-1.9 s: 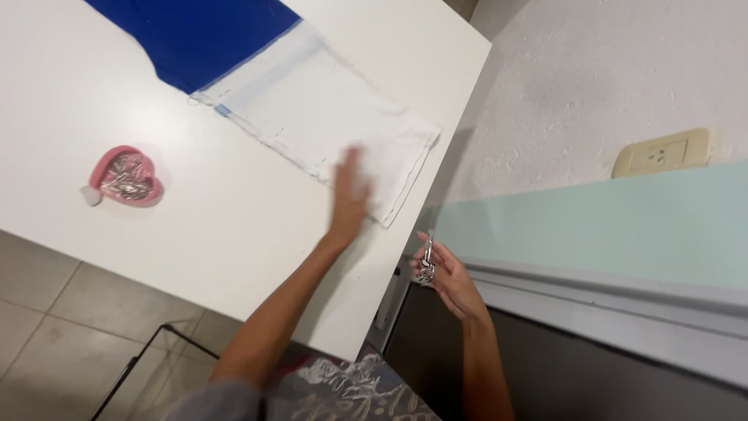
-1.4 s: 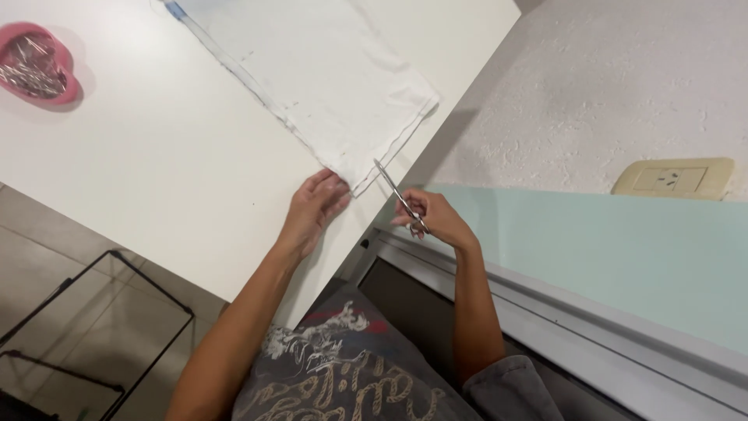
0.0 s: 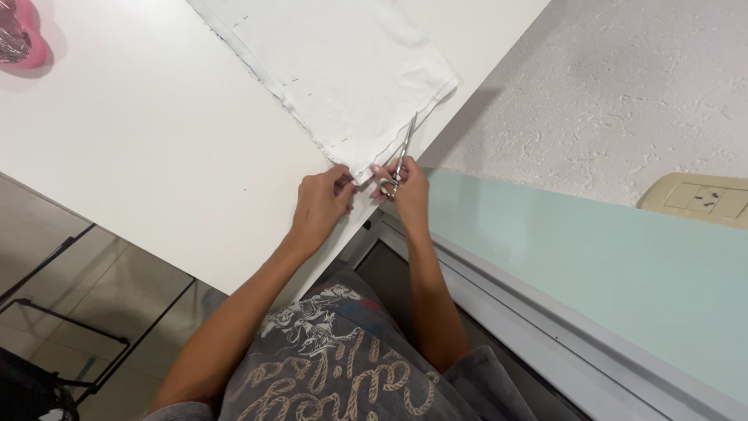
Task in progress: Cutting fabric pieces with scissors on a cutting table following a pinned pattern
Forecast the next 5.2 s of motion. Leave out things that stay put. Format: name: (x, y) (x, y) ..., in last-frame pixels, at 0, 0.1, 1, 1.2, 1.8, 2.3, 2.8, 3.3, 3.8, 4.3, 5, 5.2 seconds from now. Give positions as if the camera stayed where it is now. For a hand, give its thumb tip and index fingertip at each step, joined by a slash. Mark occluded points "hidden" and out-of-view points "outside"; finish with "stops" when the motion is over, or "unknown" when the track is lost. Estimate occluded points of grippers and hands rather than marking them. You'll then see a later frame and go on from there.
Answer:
metal scissors: (402, 158) (398, 157) (391, 221) (387, 220) (376, 208) (381, 213) (377, 209) (373, 206) (366, 204) (360, 199) (356, 189) (352, 181)
blue and white garment: (333, 70) (334, 73) (269, 53) (263, 58) (228, 50) (183, 31) (102, 22) (43, 28) outside hidden outside hidden
left hand: (353, 189)/(354, 185) (350, 188)/(351, 183) (355, 185)/(356, 184) (354, 179)/(354, 182) (350, 186)/(352, 187) (349, 186)/(351, 188) (351, 190)/(355, 191) (350, 189)/(354, 190) (348, 191)/(352, 193) (349, 195)/(353, 196) (351, 197)/(352, 200) (350, 196)/(350, 202)
right hand: (370, 169)/(388, 171) (366, 167)/(384, 169) (386, 254)/(390, 238) (377, 246)/(380, 231) (368, 238)/(374, 226) (373, 244)/(381, 234) (371, 241)/(380, 231) (367, 238)/(377, 228) (359, 235)/(370, 229) (351, 231)/(363, 223) (349, 220)/(363, 214) (346, 211)/(357, 206)

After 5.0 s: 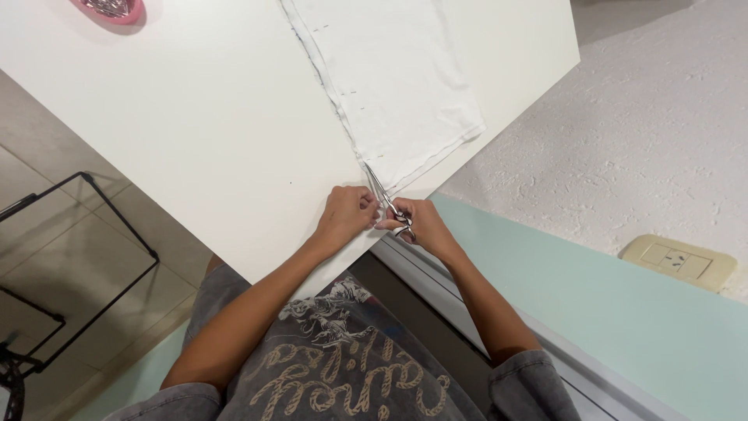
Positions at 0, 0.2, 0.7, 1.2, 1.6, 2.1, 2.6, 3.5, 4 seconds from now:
metal scissors: (387, 200) (384, 193) (379, 184) (377, 178) (372, 170) (368, 159) (363, 146) (351, 120) (345, 103)
blue and white garment: (388, 84) (390, 80) (388, 76) (386, 73) (386, 70) (385, 69) (384, 65) (383, 60) (383, 59)
trimmed white fabric strip with blue tip: hidden hidden hidden hidden hidden hidden (361, 167) (352, 148) (349, 143)
left hand: (376, 206)/(376, 209) (378, 205)/(375, 211) (379, 218)/(373, 219) (376, 215)/(371, 222) (380, 221)/(373, 224) (378, 223)/(373, 227) (378, 225)/(375, 230) stops
right hand: (376, 228)/(389, 225) (374, 219)/(384, 216) (368, 212)/(379, 209) (363, 203)/(375, 200) (360, 198)/(372, 195) (358, 187)/(369, 187) (348, 175)/(362, 175) (339, 145)/(351, 147) (333, 130)/(345, 133)

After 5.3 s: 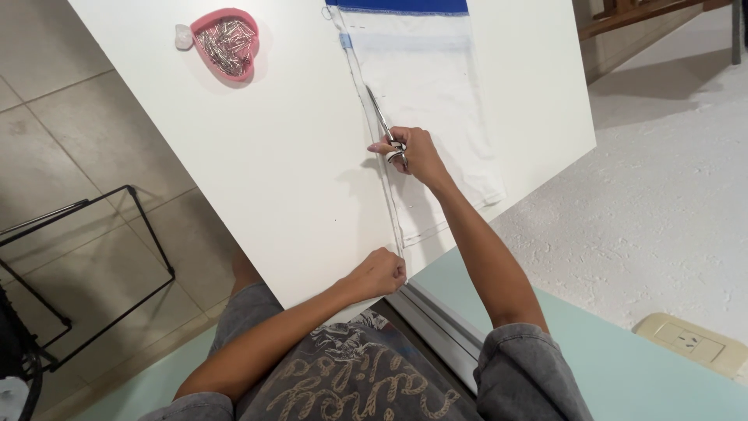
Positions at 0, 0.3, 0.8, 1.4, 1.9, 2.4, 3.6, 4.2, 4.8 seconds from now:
metal scissors: (386, 129) (383, 118) (381, 109) (379, 98) (445, 173) (419, 216) (377, 100) (367, 90) (364, 79)
blue and white garment: (421, 105) (420, 95) (422, 91) (419, 79) (402, 80) (402, 80) (402, 80) (406, 84) (411, 83)
trimmed white fabric strip with blue tip: (383, 178) (384, 174) (384, 177) (383, 172) (285, 126) (303, 93) (296, 164) (292, 143) (292, 153)
left hand: (402, 280)/(398, 284) (403, 284)/(398, 287) (403, 281)/(399, 285) (406, 279)/(401, 281) (226, 217)/(231, 221) (279, 147)/(293, 129) (346, 88)/(340, 85) (351, 84)/(338, 87) (348, 98)/(337, 102)
right hand: (373, 148)/(387, 153) (370, 137)/(382, 142) (366, 127)/(381, 134) (362, 115)/(374, 124) (425, 178)/(430, 187) (398, 213)/(418, 203) (359, 119)/(366, 115) (349, 108)/(360, 104) (346, 104)/(357, 101)

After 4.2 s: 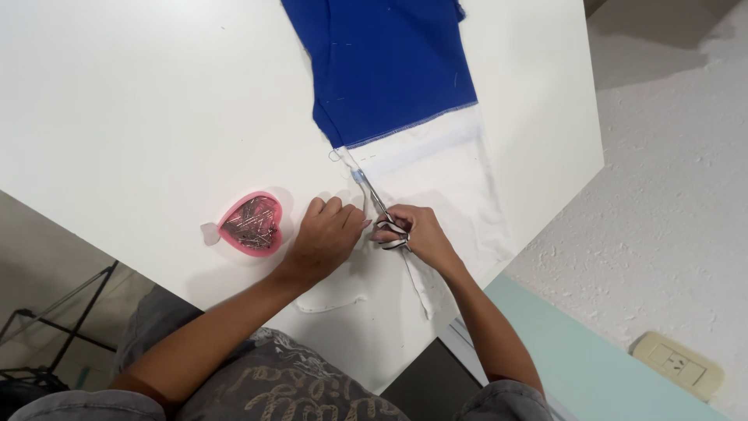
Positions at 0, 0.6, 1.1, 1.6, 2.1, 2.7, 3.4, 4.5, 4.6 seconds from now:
metal scissors: (382, 212) (377, 202) (375, 200) (376, 195) (369, 186) (363, 174) (359, 164) (347, 139) (347, 136)
blue and white garment: (403, 117) (407, 112) (405, 111) (406, 111) (407, 109) (405, 105) (406, 106) (402, 100) (402, 101)
left hand: (368, 223)/(356, 227) (366, 227)/(356, 232) (367, 227)/(358, 233) (366, 228)/(358, 231) (367, 228)/(365, 224) (365, 229)/(356, 236) (362, 231)/(352, 242) (365, 237)/(360, 241) (366, 237)/(360, 241)
right hand: (368, 239)/(377, 225) (366, 236)/(374, 225) (364, 235)/(372, 225) (366, 226)/(376, 223) (358, 215)/(370, 212) (350, 206)/(362, 203) (344, 198)/(358, 196) (335, 176)/(351, 174) (332, 174)/(348, 171)

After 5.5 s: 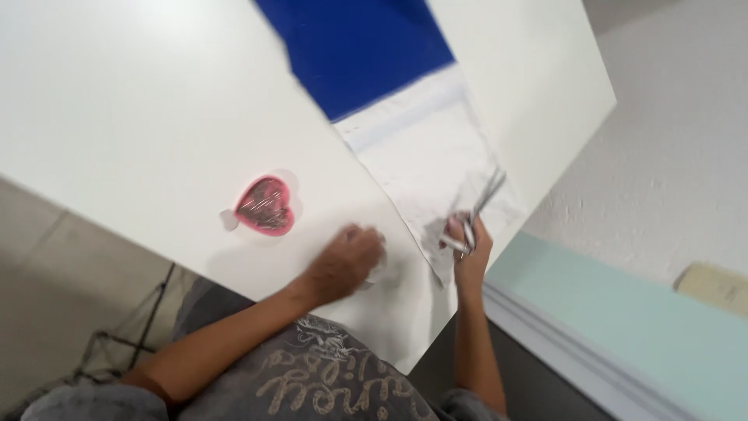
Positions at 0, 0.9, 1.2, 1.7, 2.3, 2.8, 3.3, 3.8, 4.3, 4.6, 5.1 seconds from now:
metal scissors: (476, 213) (452, 200) (464, 206) (473, 214) (491, 193) (305, 170) (298, 154) (303, 154) (311, 140) (316, 135) (322, 129)
blue and white garment: (392, 94) outside outside outside (303, 10) (313, 10) (308, 11) (306, 10) (306, 4) outside outside
trimmed white fabric strip with blue tip: (376, 264) (370, 287) stops
left hand: (370, 246)/(371, 255) outside (232, 10)/outside (252, 91)/(248, 54) (304, 82)/(295, 93) (311, 97)/(302, 107) (303, 97)/(299, 108) (301, 96)/(299, 107) (299, 100)/(299, 111) stops
right hand: (451, 218)/(449, 224) (435, 206)/(471, 188) (442, 189)/(486, 192) (463, 196)/(497, 199) (480, 175)/(512, 186) (284, 173)/(285, 175) (273, 157)/(277, 164) (280, 157)/(283, 164) (287, 152)/(293, 159) (293, 151)/(301, 155) (301, 145)/(309, 148)

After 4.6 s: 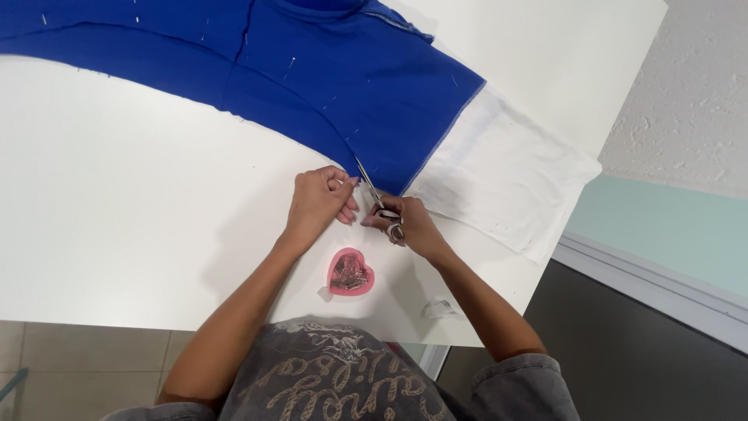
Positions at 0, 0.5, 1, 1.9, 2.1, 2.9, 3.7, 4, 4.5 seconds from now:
metal scissors: (378, 200) (381, 193) (379, 178) (372, 151) (375, 150) (364, 128) (341, 108) (323, 97) (312, 90)
blue and white garment: (330, 89) (328, 86) (328, 82) (321, 72) (321, 70) (302, 69) (296, 59) (288, 53) (288, 48)
right hand: (364, 223)/(371, 222) (369, 215)/(375, 213) (366, 205)/(375, 201) (364, 184)/(369, 174) (365, 177)/(371, 170) (357, 159)/(361, 150) (340, 144)/(345, 132) (322, 138)/(327, 124) (314, 133)/(317, 117)

